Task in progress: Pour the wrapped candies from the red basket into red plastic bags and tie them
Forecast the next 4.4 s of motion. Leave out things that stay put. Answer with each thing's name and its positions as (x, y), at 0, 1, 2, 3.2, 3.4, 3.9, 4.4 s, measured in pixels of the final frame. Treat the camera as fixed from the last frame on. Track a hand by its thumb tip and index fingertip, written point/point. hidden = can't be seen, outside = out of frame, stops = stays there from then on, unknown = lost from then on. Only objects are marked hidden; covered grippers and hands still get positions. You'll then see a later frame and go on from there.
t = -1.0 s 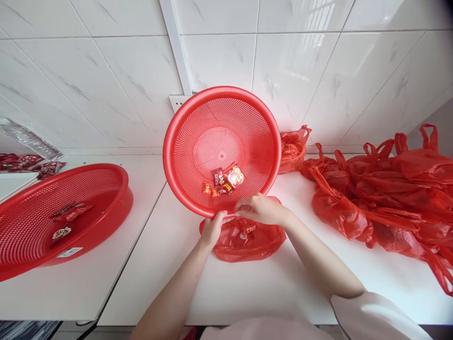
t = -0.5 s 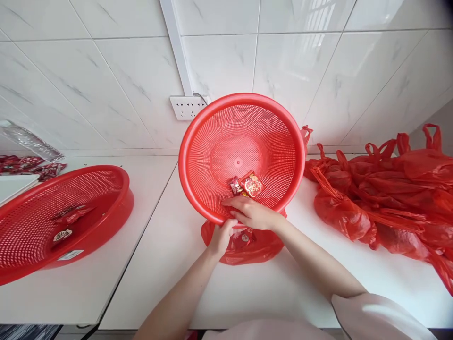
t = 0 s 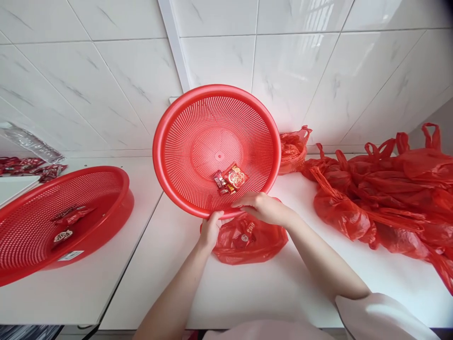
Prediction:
red perforated plastic basket: (217, 152) (236, 154) hidden (230, 153) (216, 152) (243, 155) (229, 148)
square red and gold snack packet: (236, 177) (247, 184) hidden (245, 176) (237, 172) (253, 178) (252, 181)
dark red and white candy: (219, 178) (228, 181) hidden (238, 206) (246, 204) (248, 237) (248, 237)
small dark red and gold candy: (230, 188) hidden (238, 188) (263, 235) stops
small red and gold candy: (223, 191) hidden hidden hidden (250, 223) stops
left hand: (224, 210)/(226, 202) (229, 214)/(231, 213) unknown
right hand: (243, 209)/(229, 209) (231, 213)/(227, 196) (243, 198)/(240, 198) (240, 217)/(232, 205) (246, 212)/(243, 208) (252, 186)/(258, 169) (252, 180)/(247, 181)

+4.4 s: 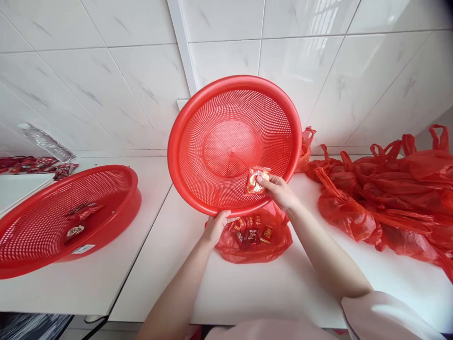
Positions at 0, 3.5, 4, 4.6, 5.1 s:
red perforated plastic basket: (234, 147) (72, 240) (79, 218) stops
red perforated plastic basket: (69, 217) hidden hidden (205, 168) (205, 168)
square red and gold snack packet: (256, 180) (244, 234) stops
small white-patterned candy: (75, 230) hidden hidden (200, 168) (200, 168)
right hand: (257, 179)/(252, 180) (143, 244)/(143, 229) (129, 234)/(136, 198) (246, 232)/(236, 233) (291, 224)/(288, 231)

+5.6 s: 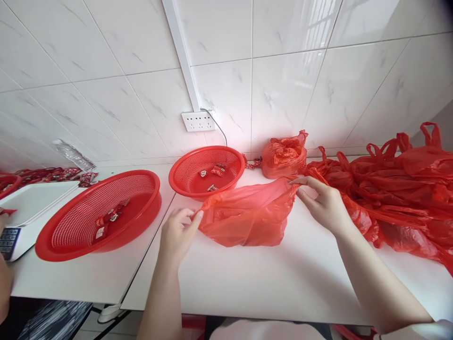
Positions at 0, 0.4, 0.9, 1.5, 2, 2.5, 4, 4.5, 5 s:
red plastic bag: (248, 215) (256, 205) (254, 211) (245, 207) (228, 208) (241, 204) (257, 196) (260, 212) (345, 166)
left hand: (201, 213)/(196, 222) (203, 183)/(207, 166) (267, 216)/(268, 197) (243, 183)/(252, 189) (233, 178)/(246, 184) (243, 190)/(247, 201) (219, 185)/(219, 197) (229, 193)/(232, 184) (224, 188)/(225, 182)
right hand: (297, 188)/(292, 184) (303, 161)/(301, 157) (257, 190)/(257, 186) (260, 189)/(253, 181) (260, 208)/(256, 210) (249, 180)/(242, 174) (299, 156)/(302, 175) (257, 212)/(257, 200) (359, 173)/(343, 161)

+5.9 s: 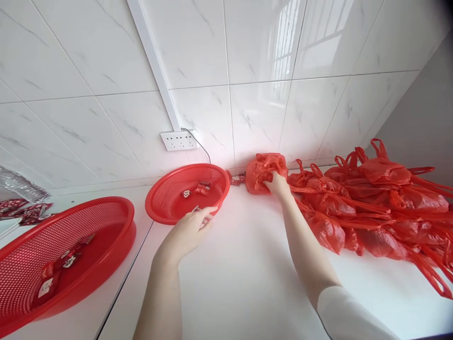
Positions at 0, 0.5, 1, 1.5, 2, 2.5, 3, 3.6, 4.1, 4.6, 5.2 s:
red bag stuffed with plastic bags: (265, 174) (252, 205) (268, 210) (266, 251) (267, 250) (255, 227) (263, 216) (270, 175) stops
red plastic bag: hidden hidden hidden hidden (267, 195) (361, 182) (373, 261) (241, 213) (235, 207) (223, 190) (245, 207)
left hand: (214, 218)/(219, 211) (235, 217)/(228, 193) (244, 234)/(235, 197) (256, 264)/(255, 203) (249, 238)/(251, 229) (228, 227)/(243, 227) (242, 231)/(250, 208) (239, 224)/(232, 200) (213, 198)/(226, 202) (226, 204)/(222, 194) (220, 230)/(214, 233)
right hand: (266, 181)/(268, 174) (267, 188)/(259, 187) (287, 176)/(280, 177) (257, 204)/(253, 210) (283, 178)/(279, 180) (401, 176)/(377, 152) (334, 177)/(325, 176) (255, 195)/(265, 202) (267, 181)/(274, 184) (233, 206)/(232, 204) (276, 177)/(275, 185)

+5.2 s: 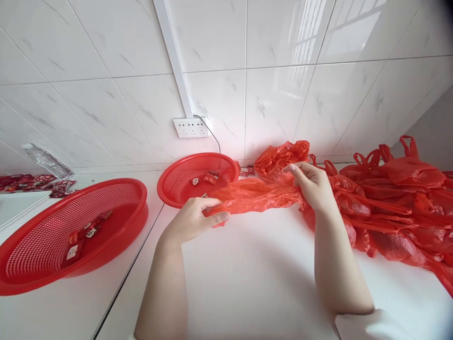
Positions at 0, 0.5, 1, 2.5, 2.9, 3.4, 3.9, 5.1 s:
red plastic bag: (255, 195) (259, 204) (217, 234) (233, 224) (236, 207) (238, 224) (244, 224) (239, 232)
right hand: (289, 167)/(287, 176) (305, 161)/(306, 173) (243, 213)/(237, 206) (242, 206)/(231, 208) (255, 217)/(247, 222) (249, 235)/(250, 237) (269, 224)/(267, 221) (248, 234)/(239, 217)

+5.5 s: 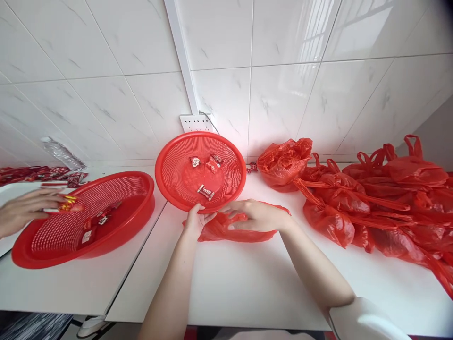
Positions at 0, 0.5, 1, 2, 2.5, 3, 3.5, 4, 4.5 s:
red perforated plastic basket: (200, 172) (223, 163) (220, 167) (220, 158) (208, 158) (235, 162) (206, 159) (206, 156) (216, 159)
small white-patterned candy: (195, 161) (226, 201) (232, 207) (238, 216) stops
dark bar candy with white lettering: (205, 192) (217, 195) (221, 197) (221, 194) (216, 193) (228, 196) (232, 196) (241, 213) (241, 213)
flat red snack packet: (212, 165) (231, 188) (233, 188) (233, 185) (226, 183) (242, 187) (229, 185) (228, 185) (224, 204)
small dark red candy packet: (217, 159) (239, 182) (247, 190) (244, 197) (242, 202) (251, 227) stops
small red candy with white label: hidden hidden hidden (244, 181) (235, 178) (254, 185) (235, 183) stops
left hand: (205, 206)/(207, 204) (218, 210)/(219, 208) (220, 210)/(224, 207) (222, 210)/(221, 205) (217, 208)/(216, 204) (230, 215)/(229, 207) (215, 207)/(215, 205) (214, 209)/(213, 206) (220, 210)/(221, 205)
right hand: (232, 228)/(217, 215) (239, 197)/(235, 194) (232, 214)/(224, 212) (242, 211)/(239, 198) (242, 206)/(242, 206) (228, 210)/(225, 197) (238, 202)/(231, 200) (241, 196)/(236, 194) (235, 208)/(229, 202)

